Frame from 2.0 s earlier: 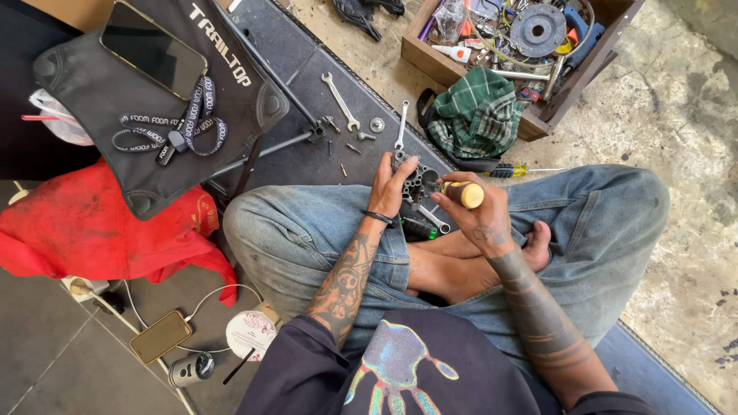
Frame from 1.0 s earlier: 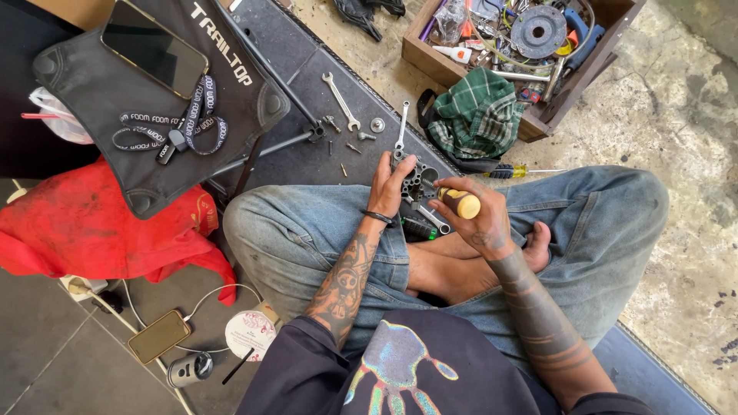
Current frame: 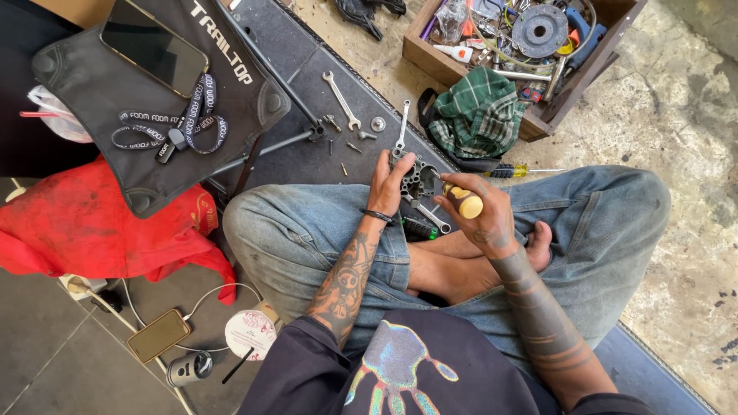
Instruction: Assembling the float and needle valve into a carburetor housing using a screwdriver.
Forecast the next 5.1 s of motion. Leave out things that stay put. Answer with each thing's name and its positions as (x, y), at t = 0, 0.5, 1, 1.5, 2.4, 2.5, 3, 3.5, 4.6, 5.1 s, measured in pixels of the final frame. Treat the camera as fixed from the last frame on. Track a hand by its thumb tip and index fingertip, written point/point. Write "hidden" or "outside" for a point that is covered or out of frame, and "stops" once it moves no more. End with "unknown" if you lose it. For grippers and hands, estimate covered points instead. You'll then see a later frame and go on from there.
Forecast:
screwdriver with brown and yellow handle: (461, 199) (457, 198) (462, 196) (455, 196) (449, 200) (451, 200) (448, 199) (444, 203) stops
right hand: (435, 198)/(441, 177) (431, 201)/(437, 179) (435, 198)/(442, 176) (435, 196)/(442, 175) (427, 203)/(432, 182) stops

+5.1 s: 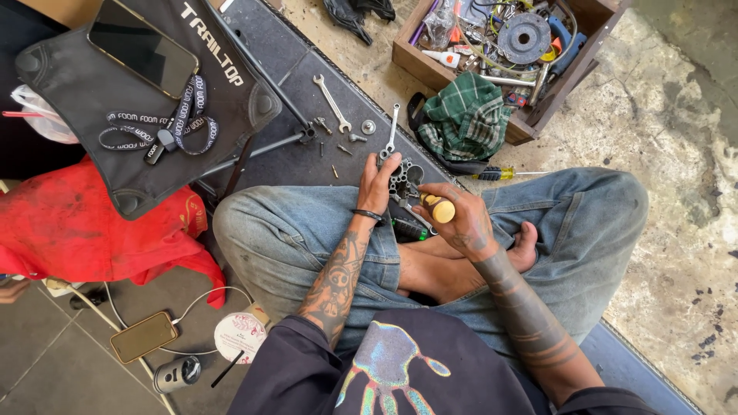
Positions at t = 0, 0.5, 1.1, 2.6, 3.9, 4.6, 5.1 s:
screwdriver with brown and yellow handle: (435, 205) (437, 201) (439, 201) (435, 204) (429, 210) (431, 205) (420, 219)
right hand: (417, 207)/(418, 185) (417, 204)/(420, 181) (418, 204)/(423, 181) (415, 204)/(418, 184) (417, 205)/(417, 189) (417, 204)/(418, 188) (411, 211)/(407, 196)

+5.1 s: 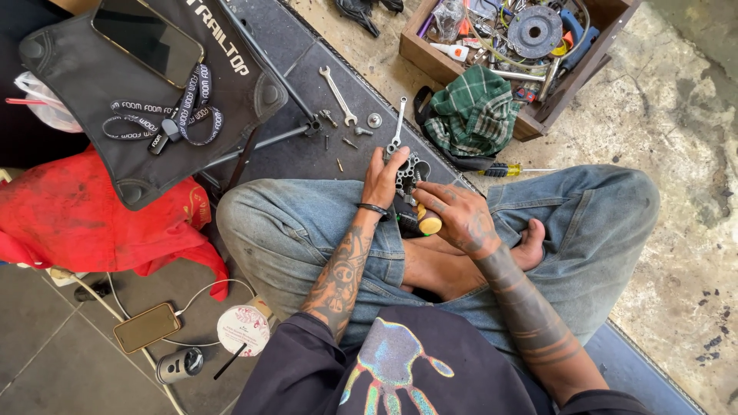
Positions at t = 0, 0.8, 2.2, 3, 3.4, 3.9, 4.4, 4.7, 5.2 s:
gray metal carburetor housing: (411, 172) (410, 173) (404, 169) (403, 169) (406, 172) (406, 170) (399, 163) stops
screwdriver with brown and yellow handle: (426, 216) (445, 209) (460, 199) (461, 205) (462, 208) (458, 209) (464, 200) (452, 204) (457, 198)
left hand: (409, 151)/(401, 162) (410, 151)/(400, 161) (399, 151)/(394, 156) (398, 150)/(393, 156) (403, 152)/(395, 158) (405, 152)/(396, 157) (407, 154)/(390, 152) (406, 154)/(387, 155) (404, 149)/(383, 152)
right hand: (417, 207)/(413, 192) (427, 209)/(431, 191) (431, 199)/(441, 184) (429, 206)/(440, 192) (431, 206)/(442, 189) (429, 208)/(440, 192) (430, 195)/(447, 186) (429, 207)/(433, 189) (428, 204)/(437, 186)

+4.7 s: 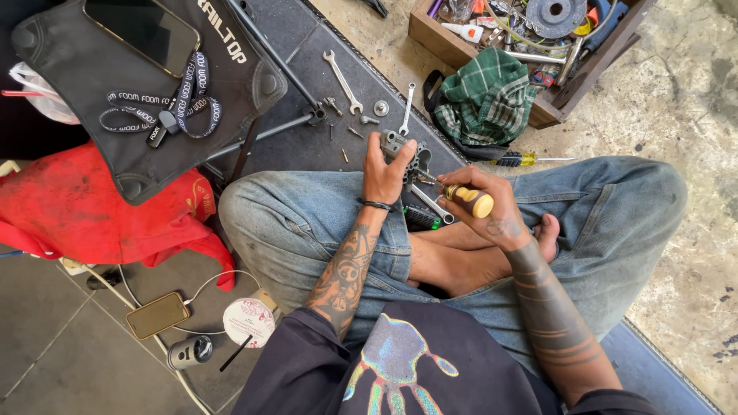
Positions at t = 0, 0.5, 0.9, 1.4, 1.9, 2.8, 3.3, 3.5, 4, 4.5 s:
screwdriver with brown and yellow handle: (465, 197) (470, 191) (469, 215) (475, 192) (539, 175) (459, 205) (447, 207) (464, 207) (472, 208) (459, 218)
left hand: (417, 143)/(397, 144) (416, 139)/(393, 140) (434, 153)/(410, 155) (417, 138)/(399, 143) (385, 132)/(388, 132) (406, 142)/(399, 144) (399, 138)/(397, 146) (405, 141)/(401, 146) (406, 143)/(405, 145) (392, 144)/(394, 142)
right hand: (440, 200)/(445, 181) (439, 196)/(449, 178) (454, 206)/(439, 201) (438, 192)/(454, 176) (506, 170)/(519, 162) (430, 198)/(440, 186) (421, 201)/(429, 190) (432, 199)/(442, 188) (438, 201)/(448, 191) (428, 208)/(434, 197)

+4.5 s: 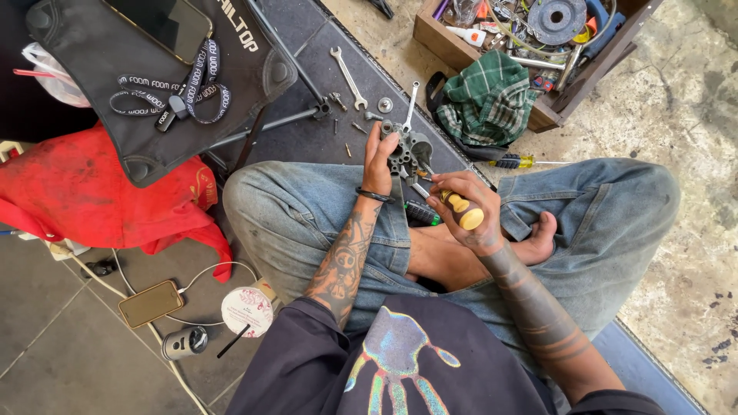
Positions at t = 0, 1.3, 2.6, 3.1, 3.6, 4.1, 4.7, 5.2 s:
gray metal carburetor housing: (407, 152) (409, 153) (405, 147) (404, 145) (397, 147) (404, 152) (416, 148) (422, 157)
screwdriver with brown and yellow handle: (459, 207) (459, 214) (447, 186) (445, 183) (442, 186) (450, 196) stops
left hand: (394, 136)/(396, 135) (392, 143)/(395, 140) (387, 118)/(397, 131) (379, 128)/(394, 122) (373, 128)/(388, 123) (382, 134)/(393, 128) (410, 129)/(404, 135) (434, 142)/(415, 142)
right hand: (428, 198)/(435, 187) (429, 204)/(435, 193) (430, 195)/(449, 145) (488, 286)/(476, 259) (483, 364)/(466, 356) (476, 222)/(476, 176) (438, 194)/(443, 171) (437, 189)/(442, 175)

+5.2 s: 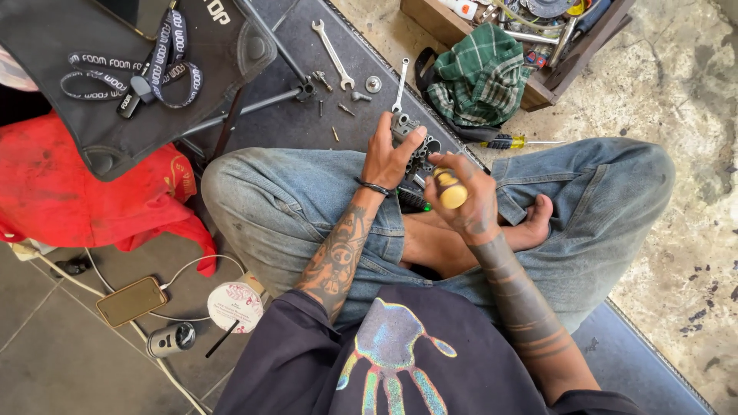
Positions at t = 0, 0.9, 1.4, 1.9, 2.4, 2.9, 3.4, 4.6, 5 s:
screwdriver with brown and yellow handle: (447, 187) (440, 199) (431, 206) (434, 199) (436, 195) (431, 198) (435, 194) (438, 198) (449, 185)
left hand: (427, 129)/(407, 129) (420, 125)/(405, 130) (411, 120)/(402, 133) (420, 127)/(406, 135) (420, 126)/(405, 133) (414, 123)/(401, 132) (423, 127)/(407, 135) (425, 128)/(414, 135) (429, 133)/(413, 133)
right hand: (431, 180)/(436, 165) (423, 190)/(428, 175) (423, 214)/(419, 184) (420, 190)/(427, 176) (422, 184)/(430, 173) (419, 185)/(424, 176) (420, 180)/(429, 171) (426, 185)/(431, 175) (433, 171)/(444, 164)

